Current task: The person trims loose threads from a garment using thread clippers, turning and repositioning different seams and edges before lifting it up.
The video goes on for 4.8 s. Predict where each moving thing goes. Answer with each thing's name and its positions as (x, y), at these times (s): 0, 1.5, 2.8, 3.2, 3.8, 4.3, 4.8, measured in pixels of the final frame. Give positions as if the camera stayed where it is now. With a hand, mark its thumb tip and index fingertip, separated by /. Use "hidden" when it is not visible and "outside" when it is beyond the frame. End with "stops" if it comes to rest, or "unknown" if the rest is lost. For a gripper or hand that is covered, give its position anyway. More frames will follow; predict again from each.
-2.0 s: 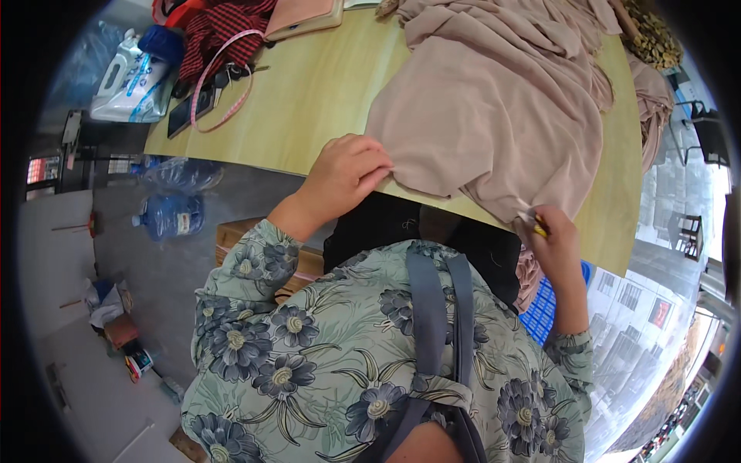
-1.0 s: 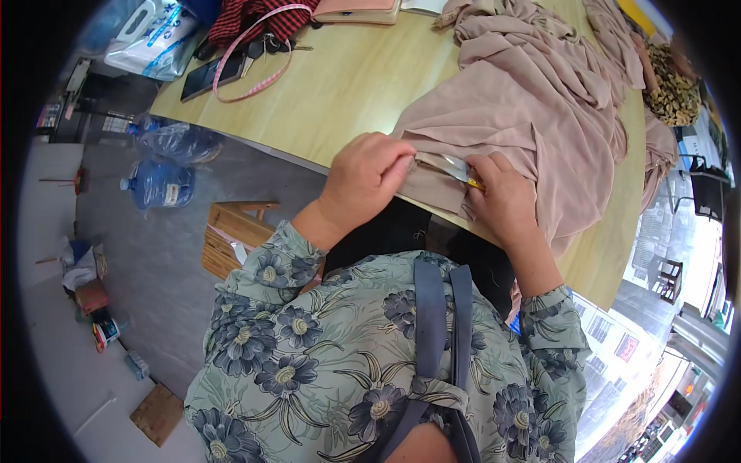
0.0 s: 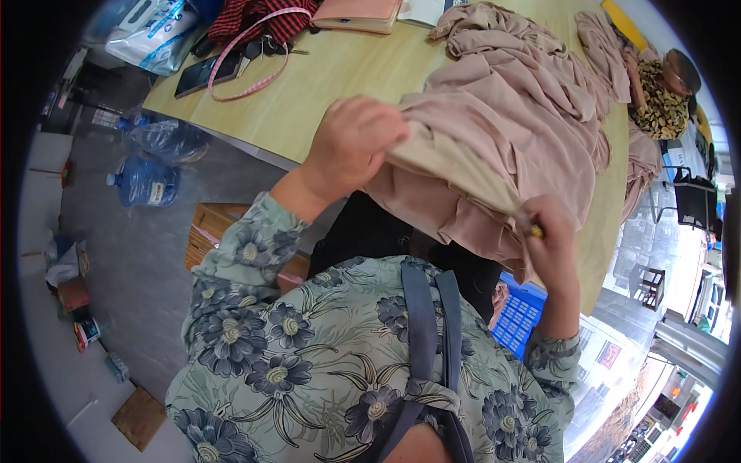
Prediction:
dusty pink dress with beige lining: (509, 127) (490, 149) stops
yellow-handled thread clippers: (531, 227) (460, 216) (435, 230) (435, 233) (437, 235) (430, 228) (444, 225)
left hand: (377, 141)/(398, 133) (400, 227)/(402, 219) (410, 232)/(408, 231) (410, 233)/(407, 232) (413, 239)/(410, 236) (417, 247)/(411, 244) (404, 257)/(400, 252)
right hand: (523, 223)/(522, 210) (450, 219)/(452, 208) (437, 242)/(440, 217) (438, 245)/(441, 220) (440, 246)/(443, 221) (436, 242)/(439, 220) (447, 238)/(448, 223)

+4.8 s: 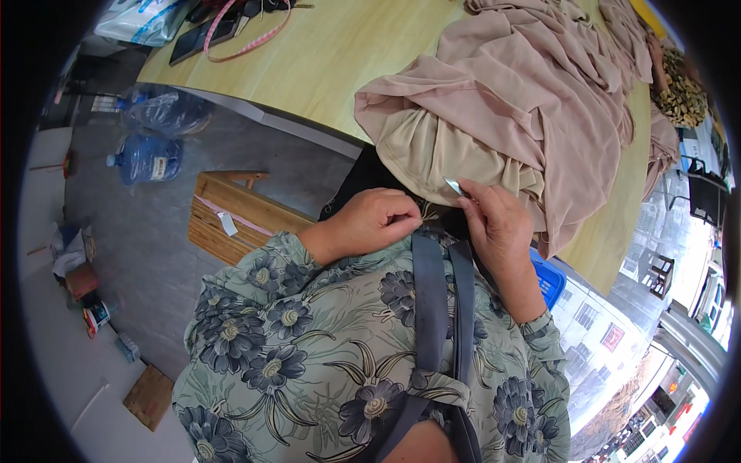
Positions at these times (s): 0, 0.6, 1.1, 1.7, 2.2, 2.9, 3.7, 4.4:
dusty pink dress with beige lining: (512, 110) (512, 110) (511, 111) (510, 112) (512, 113) (512, 111) (512, 109) (527, 86)
yellow-handled thread clippers: (459, 190) (461, 198) (461, 200) (460, 201) (459, 203) (440, 198) (454, 205) (500, 168)
left hand: (414, 224)/(410, 218) (413, 211)/(409, 205) (409, 193)/(415, 184) (403, 198)/(408, 188) (404, 198)/(410, 192) (417, 203)/(415, 196) (413, 206)/(430, 193) (460, 149)/(457, 141)

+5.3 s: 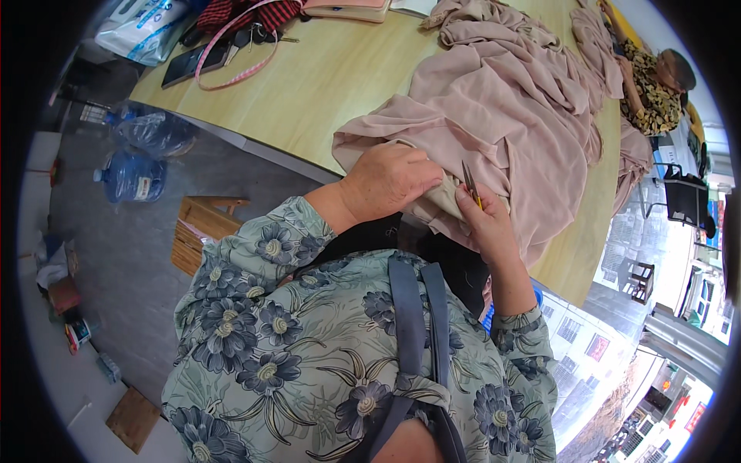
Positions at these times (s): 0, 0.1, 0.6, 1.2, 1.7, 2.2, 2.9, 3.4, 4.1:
dusty pink dress with beige lining: (496, 113) (496, 114) (494, 110) (492, 108) (488, 121) (501, 135) (489, 131) (510, 132) (488, 123)
yellow-handled thread clippers: (472, 190) (471, 190) (458, 193) (453, 188) (483, 211) (480, 264) (522, 269) (482, 262) (470, 266)
left hand: (434, 184)/(435, 177) (435, 182)/(433, 175) (434, 173)/(433, 167) (432, 171)/(431, 166) (390, 253)/(391, 245) (441, 170)/(456, 158) (482, 211)/(494, 207) (470, 244)/(481, 241) (431, 275)/(437, 272)
right hand: (458, 192)/(452, 198) (458, 195)/(453, 199) (458, 206)/(466, 184) (463, 205)/(461, 188) (477, 220)/(485, 198) (468, 269)/(478, 242) (512, 262)/(523, 252) (481, 264)/(492, 250) (467, 260)/(476, 253)

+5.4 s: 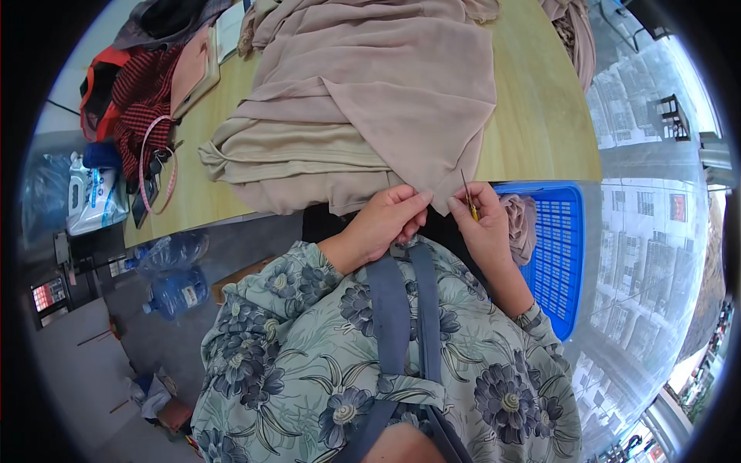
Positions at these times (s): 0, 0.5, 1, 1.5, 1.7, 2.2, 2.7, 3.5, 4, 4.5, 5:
yellow-handled thread clippers: (470, 201) (472, 215) (465, 214) (458, 203) (474, 210) (465, 212) (473, 207) (480, 198) (482, 193) (492, 187) (488, 194)
left hand: (428, 197)/(427, 210) (430, 192)/(428, 209) (431, 194)/(427, 211) (431, 201)/(432, 216) (424, 192)/(429, 206) (422, 189)/(429, 201) (424, 188)/(432, 201) (439, 181)/(448, 170) (457, 204)/(473, 187) (438, 230)/(450, 227) (457, 211)/(461, 196)
right hand: (450, 203)/(457, 196) (464, 219)/(474, 192) (458, 219)/(463, 195) (461, 215)/(463, 197) (466, 217)/(473, 197) (461, 220)/(464, 197) (461, 217)/(470, 195) (465, 199)/(461, 195) (486, 186)/(467, 189) (478, 182)/(475, 185) (477, 187)/(472, 195)

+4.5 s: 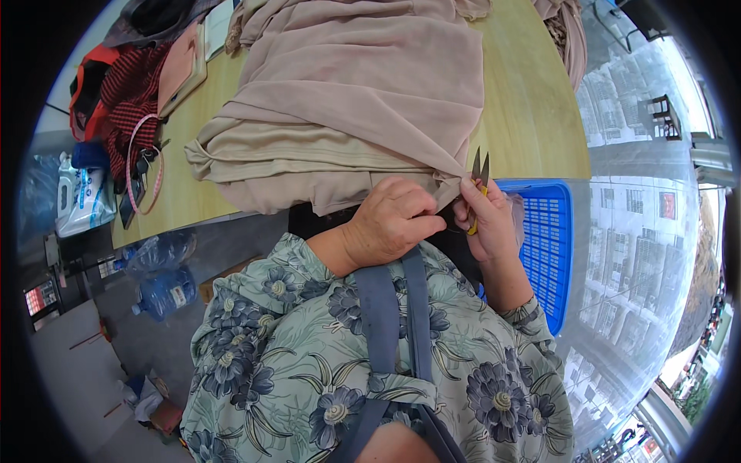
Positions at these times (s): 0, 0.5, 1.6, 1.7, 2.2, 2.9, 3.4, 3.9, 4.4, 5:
dusty pink dress with beige lining: (353, 98) (353, 99) (353, 98) (354, 99) (356, 98) (360, 99) (352, 93) (352, 70) (359, 86) (367, 78)
yellow-handled thread clippers: (478, 185) (474, 192) (471, 193) (473, 192) (484, 190) (474, 196) (487, 203) (441, 207) (478, 158) (491, 138)
left hand: (424, 229)/(436, 225) (443, 209)/(447, 194) (443, 201)/(442, 195) (443, 194)/(439, 192) (445, 174)/(448, 183) (454, 177)/(456, 184) (405, 238)/(408, 227) (365, 149)/(359, 130) (308, 54)/(301, 35) outside
right hand: (464, 180)/(461, 183) (463, 185)/(458, 193) (457, 189)/(451, 195) (460, 187)/(453, 193) (478, 199)/(480, 181) (484, 209)/(484, 188) (472, 208)/(481, 188) (428, 215)/(426, 201) (456, 153)/(461, 154) (473, 142)/(474, 143)

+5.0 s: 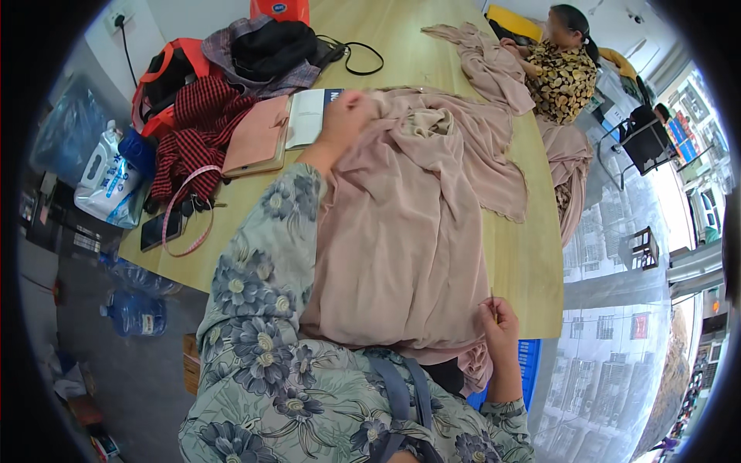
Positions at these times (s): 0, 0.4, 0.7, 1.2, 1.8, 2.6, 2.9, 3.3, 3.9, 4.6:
dusty pink dress with beige lining: (405, 220) (424, 254) (418, 264) (419, 260) (398, 261) (409, 258) (402, 263) (403, 274) (402, 273) (402, 260)
yellow-handled thread clippers: (493, 304) (517, 283) (482, 265) (497, 228) (536, 345) (602, 270) (556, 279) (456, 260) (442, 259) (548, 156)
left hand: (365, 111)/(363, 108) (396, 343)/(390, 335) (420, 274)/(418, 267) (421, 231)/(425, 219) (321, 197)/(326, 191) (309, 154)/(320, 151) (317, 178)/(315, 166) (362, 247)/(365, 238) (344, 268)/(346, 257) (359, 347)/(385, 324)
right hand: (479, 306)/(480, 306) (502, 283)/(504, 285) (460, 266)/(475, 265) (487, 232)/(495, 226) (532, 344)/(534, 342) (582, 268)/(583, 267) (546, 279)/(549, 278) (443, 263)/(454, 258) (427, 264)/(433, 255) (524, 172)/(518, 162)

